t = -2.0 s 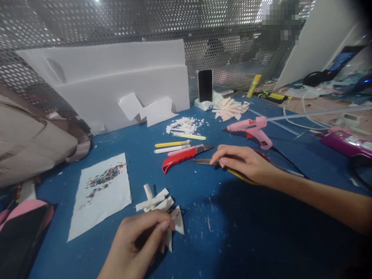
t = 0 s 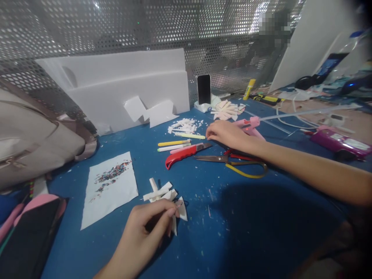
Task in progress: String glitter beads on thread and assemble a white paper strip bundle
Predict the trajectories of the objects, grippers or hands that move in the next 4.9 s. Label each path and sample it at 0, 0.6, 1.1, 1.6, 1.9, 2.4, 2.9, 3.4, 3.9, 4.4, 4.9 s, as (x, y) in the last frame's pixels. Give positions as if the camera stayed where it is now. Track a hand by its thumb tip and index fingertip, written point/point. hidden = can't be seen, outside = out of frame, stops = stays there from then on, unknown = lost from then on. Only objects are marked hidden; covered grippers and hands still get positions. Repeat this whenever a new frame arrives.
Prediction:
left hand: (173, 208)/(176, 225) (175, 208)/(177, 225) (173, 210)/(178, 225) (174, 211)/(179, 222) (175, 209)/(177, 227) (175, 208)/(176, 229) (175, 207)/(176, 227) (175, 210)/(179, 218) (175, 211)/(171, 203) (170, 207)/(172, 202) (172, 207)/(174, 209)

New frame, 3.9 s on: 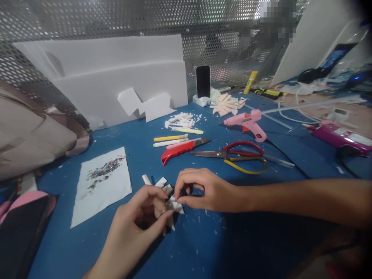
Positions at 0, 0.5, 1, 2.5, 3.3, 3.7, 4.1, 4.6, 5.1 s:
left hand: (169, 209)/(165, 201) (163, 205)/(166, 200) (165, 205)/(168, 207) (171, 213)/(171, 214) (167, 211)/(169, 220) (168, 211)/(169, 221) (167, 211)/(169, 220) (167, 210)/(169, 217) (169, 207)/(169, 215)

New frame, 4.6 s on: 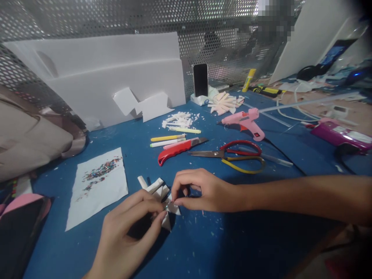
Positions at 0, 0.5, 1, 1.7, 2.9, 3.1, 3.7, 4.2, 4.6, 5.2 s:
left hand: (162, 212)/(164, 219) (164, 209)/(164, 217) (160, 210)/(162, 211) (161, 213)/(169, 208) (158, 207)/(167, 197) (159, 207)/(166, 199) (159, 209)/(166, 205) stops
right hand: (177, 204)/(176, 203) (177, 205)/(176, 203) (177, 206)/(176, 204) (177, 206)/(176, 204) (176, 206)/(175, 205) (176, 206)/(175, 204) (177, 208)/(176, 206) (175, 196)/(177, 194) (172, 199)/(172, 201) (175, 199)/(173, 198)

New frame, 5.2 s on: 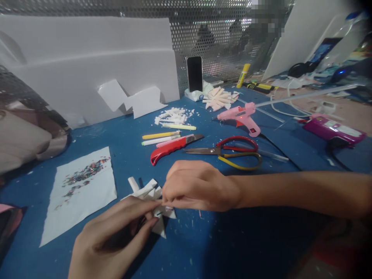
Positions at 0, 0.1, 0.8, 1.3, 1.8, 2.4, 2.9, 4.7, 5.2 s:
thread strung with glitter beads: (163, 208) (163, 208) (163, 207) (163, 207) (164, 208) (164, 208) (163, 210) (165, 213) (167, 216)
right hand: (169, 204)/(166, 203) (168, 204)/(167, 203) (167, 204)/(171, 201) (169, 204)/(171, 204) (173, 201)/(170, 207) (174, 207)/(170, 206) (169, 206)/(171, 204) (171, 212)/(174, 207) (173, 212)/(176, 210)

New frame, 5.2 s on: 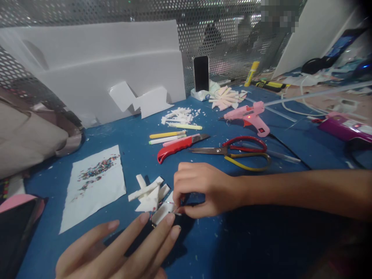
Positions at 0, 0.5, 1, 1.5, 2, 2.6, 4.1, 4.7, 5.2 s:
thread strung with glitter beads: (174, 212) (175, 215) (181, 217) (184, 219) (182, 218) (182, 218) (176, 225) stops
right hand: (179, 208)/(182, 207) (178, 211)/(181, 206) (182, 217)/(180, 206) (195, 236)/(197, 228) (195, 234)/(198, 232) (197, 232)/(200, 229) (184, 230)/(182, 215) (181, 229)/(181, 216) (179, 228)/(180, 219)

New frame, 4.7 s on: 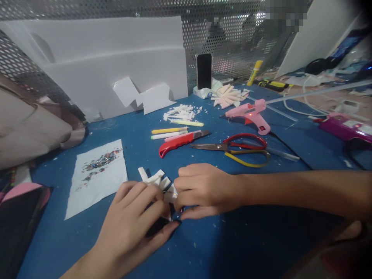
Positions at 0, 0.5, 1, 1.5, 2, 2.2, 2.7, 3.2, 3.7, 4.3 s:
left hand: (172, 213)/(167, 216) (171, 214)/(166, 217) (172, 214)/(165, 217) (171, 214)/(166, 217) (172, 214)/(166, 216) (172, 215)/(166, 215) (167, 209)/(168, 214) (166, 209)/(169, 215) (169, 208)/(173, 213) (167, 205)/(170, 214)

